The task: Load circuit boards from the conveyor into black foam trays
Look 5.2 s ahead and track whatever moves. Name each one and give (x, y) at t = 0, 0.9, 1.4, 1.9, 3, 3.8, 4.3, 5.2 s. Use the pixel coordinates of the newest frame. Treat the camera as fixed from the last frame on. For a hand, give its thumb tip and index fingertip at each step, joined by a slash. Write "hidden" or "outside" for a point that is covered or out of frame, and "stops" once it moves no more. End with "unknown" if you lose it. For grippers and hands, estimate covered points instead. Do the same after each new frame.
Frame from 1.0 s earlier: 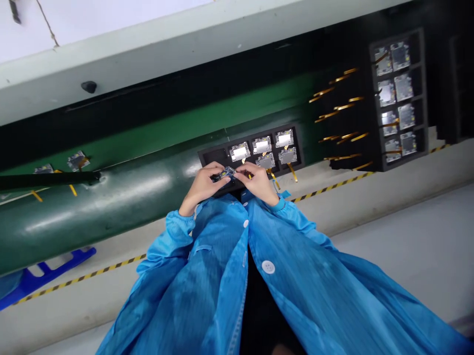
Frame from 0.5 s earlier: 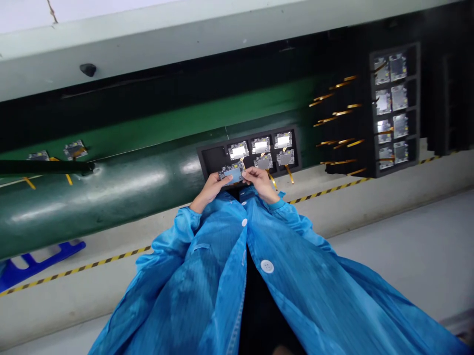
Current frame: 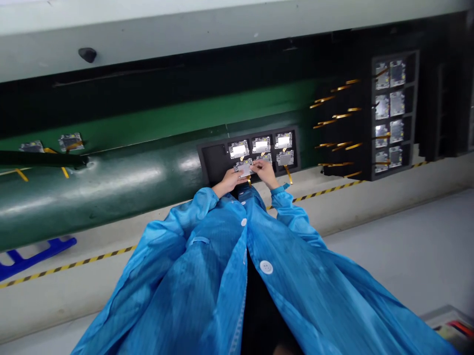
silver circuit board with orange ribbon cable: (70, 142) (70, 142) (67, 134) hidden hidden (227, 167) (218, 163) (217, 158)
left hand: (247, 171)/(245, 167) (166, 154)/(165, 153) (103, 154)/(89, 145) (113, 134)/(112, 133) unknown
right hand: (246, 165)/(252, 165) (249, 167)/(252, 165) (248, 169)/(251, 170) (248, 169)/(251, 170) (249, 167)/(245, 166) (223, 169)/(225, 170) (222, 166)/(225, 167) (216, 160)/(224, 163)

